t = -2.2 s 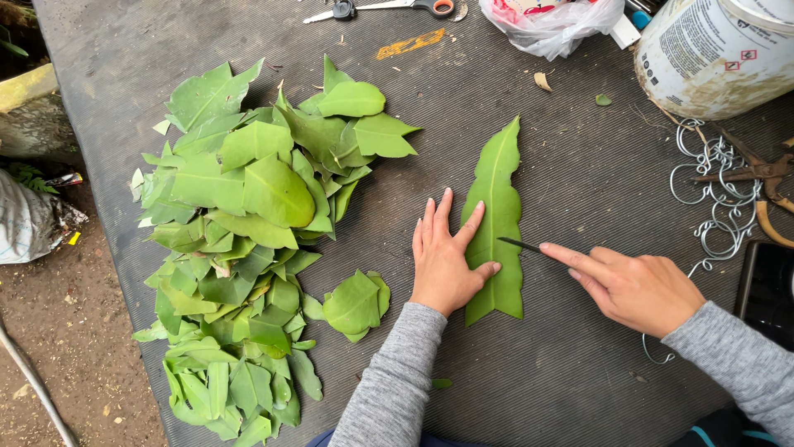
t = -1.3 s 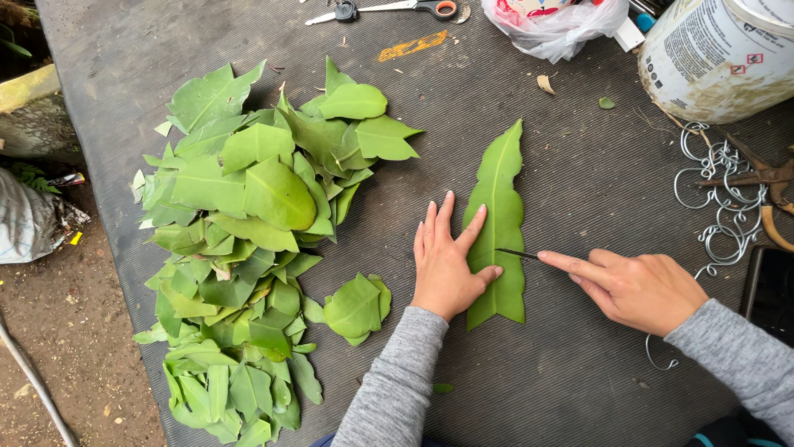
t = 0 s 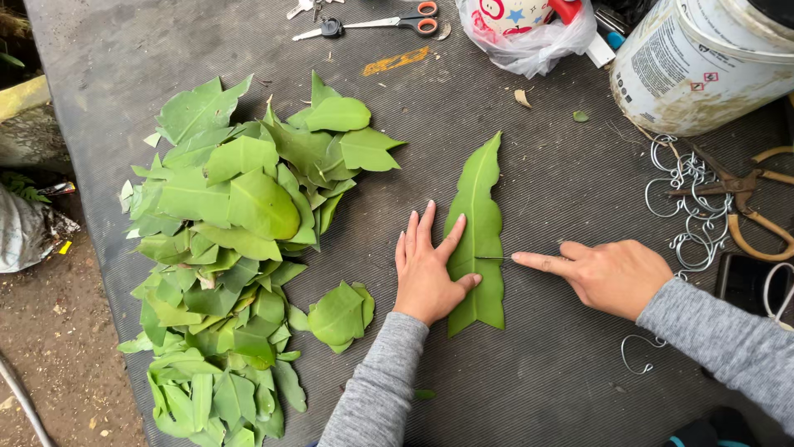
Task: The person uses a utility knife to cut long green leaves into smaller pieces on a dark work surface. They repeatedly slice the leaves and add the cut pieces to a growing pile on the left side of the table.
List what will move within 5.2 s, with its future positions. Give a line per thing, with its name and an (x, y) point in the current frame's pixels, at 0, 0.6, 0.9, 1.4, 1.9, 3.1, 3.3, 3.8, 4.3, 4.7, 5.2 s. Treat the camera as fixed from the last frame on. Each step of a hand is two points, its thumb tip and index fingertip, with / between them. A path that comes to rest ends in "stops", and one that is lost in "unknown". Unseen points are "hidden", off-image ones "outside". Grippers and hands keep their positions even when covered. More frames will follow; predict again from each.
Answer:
utility knife with brown handle: (536, 262) (584, 295) (604, 331) (604, 331) (604, 331) (604, 331) (600, 319) (600, 302) (547, 287) (516, 294) (512, 284)
long green leaf with pointed tip: (476, 236) (471, 241) (482, 259) (483, 227) (434, 222) (444, 216) (454, 230) (455, 244) stops
angular green leaf piece: hidden hidden hidden (498, 311) (481, 306) (221, 264) stops
left hand: (480, 283)/(463, 217) (468, 254)/(442, 199) (476, 258)/(455, 221) (473, 252)/(466, 228) (432, 227)/(434, 212) (441, 230)/(437, 210) (443, 234)/(447, 217) (439, 243)/(431, 229) (445, 243)/(434, 227) (451, 250)/(433, 224) (452, 253)/(437, 230)
right hand: (571, 270)/(509, 251) (593, 313)/(573, 270) (513, 330)/(531, 325) (513, 316)/(519, 314) (488, 318)/(498, 295) (520, 326)/(532, 317) (590, 340)/(613, 312) (600, 327)/(616, 301) (531, 304)/(547, 281) (510, 308)/(517, 283) (507, 310)/(519, 275)

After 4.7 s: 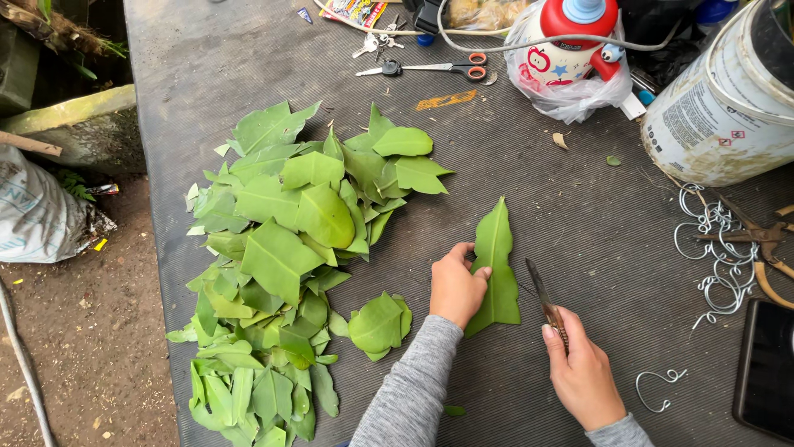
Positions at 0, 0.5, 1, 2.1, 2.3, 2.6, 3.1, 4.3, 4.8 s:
utility knife with brown handle: (552, 315) (547, 306) (512, 235) (556, 321) (557, 312) (553, 310) (572, 306) (551, 317) (500, 368)
left hand: (490, 270)/(473, 245) (491, 272)/(477, 251) (491, 274)/(478, 253) (494, 280)/(499, 251) (493, 280)/(497, 249) (497, 282)/(500, 250) (494, 285)/(499, 251) (471, 266)/(500, 251) (464, 272)/(498, 251)
right hand: (545, 328)/(551, 306) (541, 331)/(552, 300) (516, 259)/(515, 242) (558, 336)/(558, 293) (560, 332)/(554, 290) (558, 329)/(543, 285) (572, 326)/(565, 285) (555, 339)/(551, 297) (506, 383)/(507, 366)

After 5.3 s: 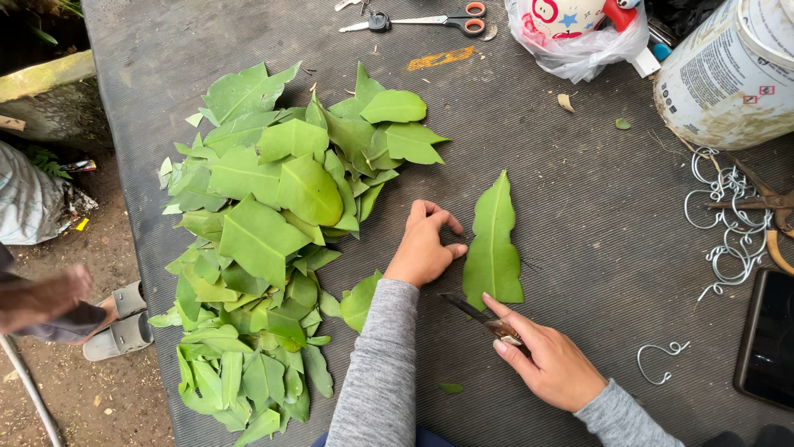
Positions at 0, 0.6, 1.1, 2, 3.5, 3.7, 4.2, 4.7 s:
utility knife with brown handle: (499, 328) (514, 324) (537, 323) (555, 261) (540, 255) stops
left hand: (463, 254)/(459, 231) (462, 266)/(459, 256) (470, 266)/(457, 258) (490, 250)/(467, 248) stops
right hand: (495, 343)/(486, 292) (504, 334)/(490, 304) (537, 317)/(519, 310) (555, 287)/(544, 244) (564, 280)/(523, 235) (568, 279)/(525, 234) stops

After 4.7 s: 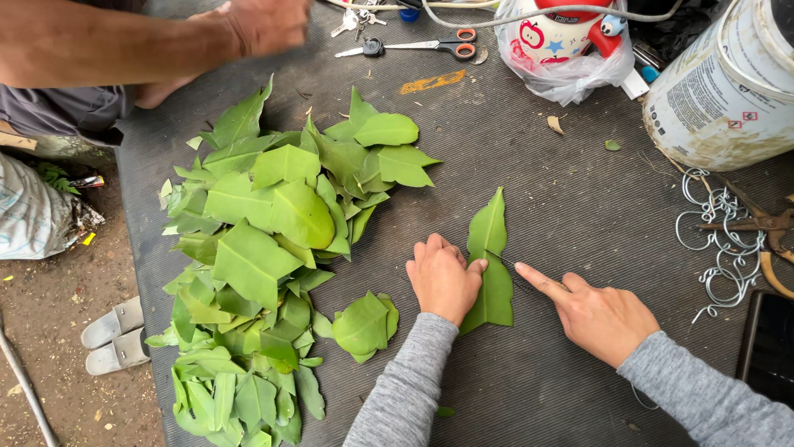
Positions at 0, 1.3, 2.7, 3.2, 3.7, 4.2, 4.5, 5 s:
utility knife with brown handle: (533, 278) (559, 335) (552, 278) (541, 337) (541, 284) (532, 275) stops
long green leaf with pointed tip: (488, 261) (510, 263) (478, 269) stops
left hand: (484, 266)/(463, 272) (489, 258)/(492, 253) (480, 280)/(476, 238) stops
right hand: (564, 300)/(517, 259) (522, 329)/(534, 328) (552, 300)/(547, 262) (543, 333)/(530, 320) (539, 298)/(533, 273) (547, 296)/(518, 261) stops

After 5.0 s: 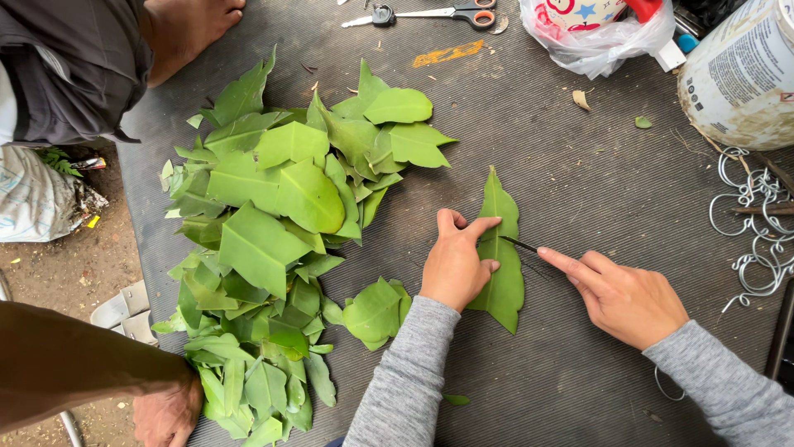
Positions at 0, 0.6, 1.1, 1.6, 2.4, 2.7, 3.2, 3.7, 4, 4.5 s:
utility knife with brown handle: (553, 260) (553, 257) (555, 250) (555, 250) (560, 253) (580, 263) (612, 286) (617, 295) stops
long green leaf with pointed tip: (500, 251) (500, 251) (500, 251) (500, 251) (500, 251) (500, 251) (497, 253) (500, 234) (487, 225) (467, 204)
broad rounded green leaf piece: hidden hidden hidden hidden hidden hidden hidden hidden (521, 287) (542, 269)
left hand: (494, 268)/(494, 220) (494, 269)/(495, 222) (492, 268)/(494, 221) (492, 270)/(494, 223) (490, 269)/(495, 225) (489, 266)/(490, 218) (491, 255)/(457, 196) (486, 208)/(482, 198) (477, 201)/(480, 218) (468, 211)/(434, 175)
right hand: (571, 279)/(537, 245) (592, 278)/(537, 242) (594, 275)/(531, 235) (595, 271)/(532, 238) (609, 277)/(545, 242) (609, 289)/(566, 247) (569, 299)/(587, 256) (521, 296)/(519, 281) (522, 312)/(519, 294) (540, 289)/(535, 273)

